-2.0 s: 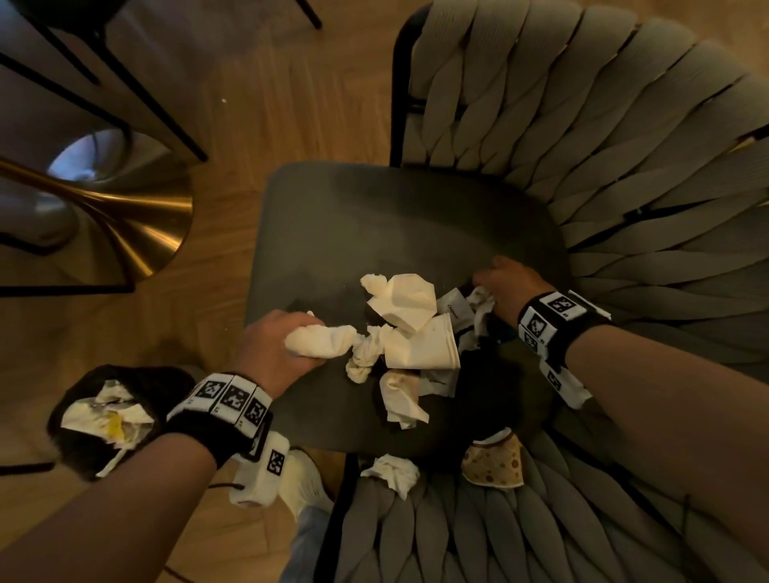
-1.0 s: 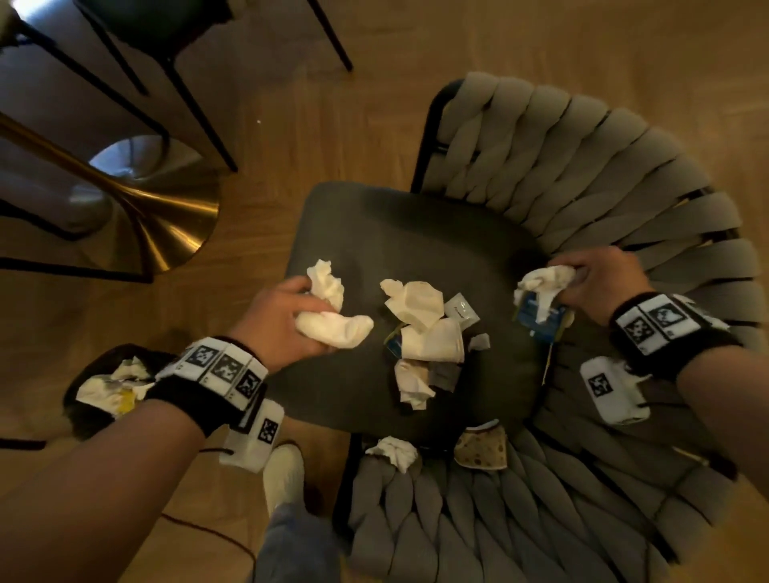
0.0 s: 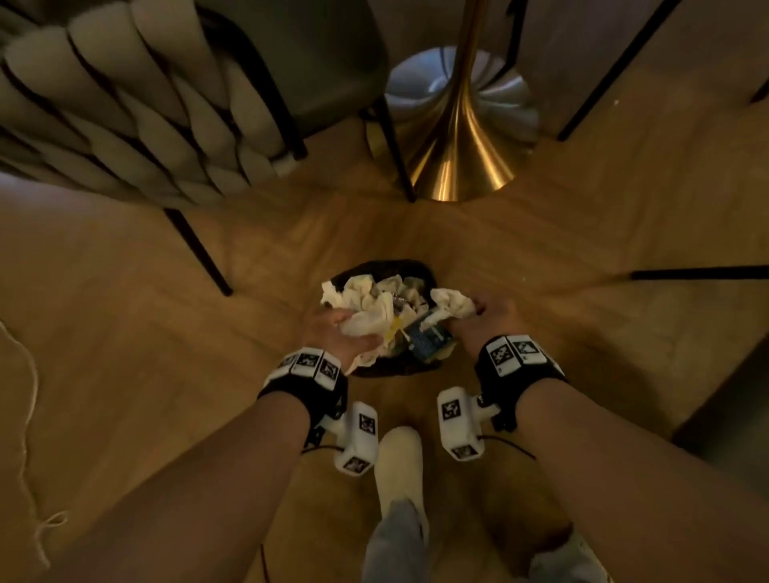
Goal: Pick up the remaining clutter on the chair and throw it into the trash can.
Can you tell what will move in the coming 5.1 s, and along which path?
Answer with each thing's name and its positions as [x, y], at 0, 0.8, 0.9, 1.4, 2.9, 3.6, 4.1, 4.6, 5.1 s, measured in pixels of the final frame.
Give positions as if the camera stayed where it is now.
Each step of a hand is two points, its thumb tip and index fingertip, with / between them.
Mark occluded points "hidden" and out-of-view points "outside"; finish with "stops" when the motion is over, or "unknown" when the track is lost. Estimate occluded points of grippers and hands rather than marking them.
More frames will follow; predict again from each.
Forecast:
rolled white tissue: [367, 322] [379, 323] [380, 328] [393, 328] hidden hidden hidden hidden hidden
crumpled white tissue: [338, 295] [369, 303] [369, 304] hidden hidden hidden hidden hidden hidden
tissue with blue wrapper: [437, 321] [405, 322] [408, 323] [423, 326] hidden hidden hidden hidden hidden
folded white napkin: outside outside outside outside outside outside outside outside [729, 411]
green and blue wrapper: hidden hidden hidden hidden hidden outside outside outside [759, 461]
left hand: [383, 336]/[356, 313] [366, 330]/[394, 305] [376, 324]/[393, 304] [385, 329]/[391, 314] outside outside outside outside [712, 450]/[738, 438]
right hand: [448, 322]/[455, 316] [430, 318]/[424, 308] [432, 322]/[426, 314] [448, 333]/[442, 332] outside outside outside outside outside

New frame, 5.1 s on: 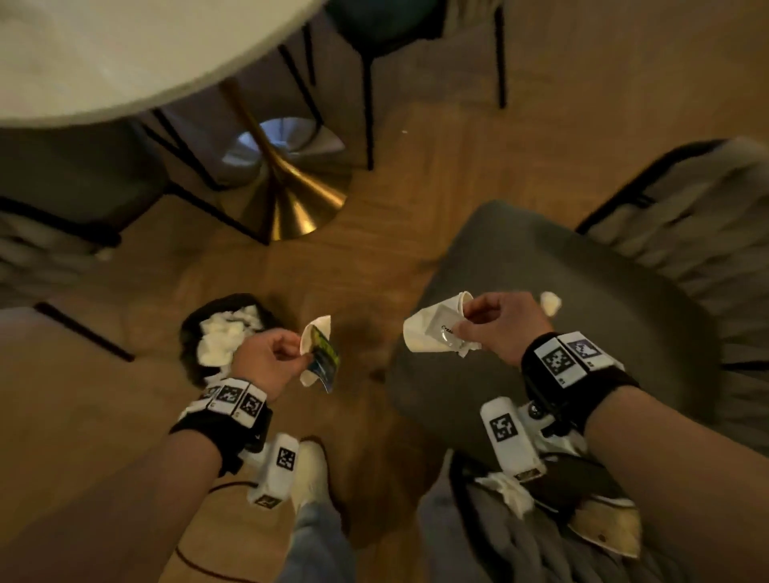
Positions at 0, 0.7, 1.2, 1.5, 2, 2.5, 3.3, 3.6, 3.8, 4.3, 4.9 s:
folded white napkin: [315, 337] [187, 341] [196, 338] [189, 336] hidden hidden hidden hidden hidden hidden hidden
green and blue wrapper: [323, 358] [206, 349] [212, 319] hidden hidden hidden hidden hidden hidden hidden hidden
white paper cup: [435, 325] [227, 362] [235, 352] [244, 350] stops
silver foil sachet: [447, 328] [222, 353] [214, 355] [209, 357] hidden hidden hidden hidden hidden hidden hidden
stained crumpled napkin: [563, 430] [563, 430] [563, 430] [563, 430] [563, 430] [563, 430] [566, 439] [550, 420] [538, 380] [552, 356] [555, 351]
small sachet with tissue scraps: [597, 428] [597, 428] [597, 428] [597, 428] [597, 428] [597, 428] [597, 428] [598, 428] [591, 422] [576, 428] [613, 414]
left hand: [313, 360]/[311, 349] [190, 353]/[187, 346] [193, 346]/[189, 338] [182, 362]/[184, 357] [270, 398]/[275, 393] [501, 421]/[507, 417] [558, 449]/[566, 406] [542, 438]/[544, 392] [530, 393]/[535, 353] [541, 362]/[552, 332] [546, 368]/[545, 336]
right hand: [454, 331]/[461, 321] [227, 355]/[235, 349] [235, 345]/[246, 342] [236, 338]/[249, 331] [355, 336]/[349, 339] [713, 446]/[710, 451] [627, 419]/[627, 403] [617, 434]/[617, 417] [600, 451]/[589, 421] [588, 445]/[563, 409] [612, 419]/[607, 403]

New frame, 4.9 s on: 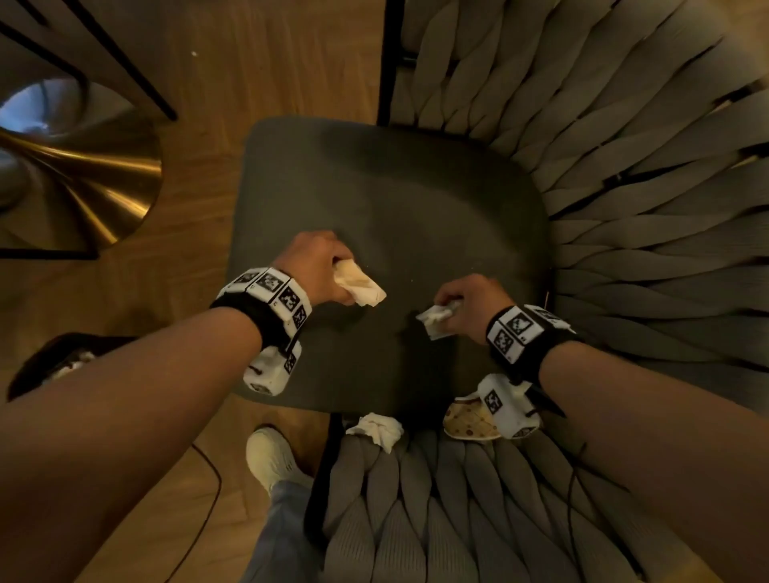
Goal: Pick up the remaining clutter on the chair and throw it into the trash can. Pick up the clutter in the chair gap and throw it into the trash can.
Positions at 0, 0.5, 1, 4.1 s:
stained crumpled napkin: [358, 282] [46, 448] [5, 447] hidden
small sachet with tissue scraps: [437, 320] [162, 330] [52, 406] hidden
left hand: [355, 303]/[351, 267] [84, 458]/[66, 435] [33, 448]/[18, 442] unknown
right hand: [438, 325]/[433, 309] [165, 342]/[170, 320] [36, 413]/[59, 398] unknown

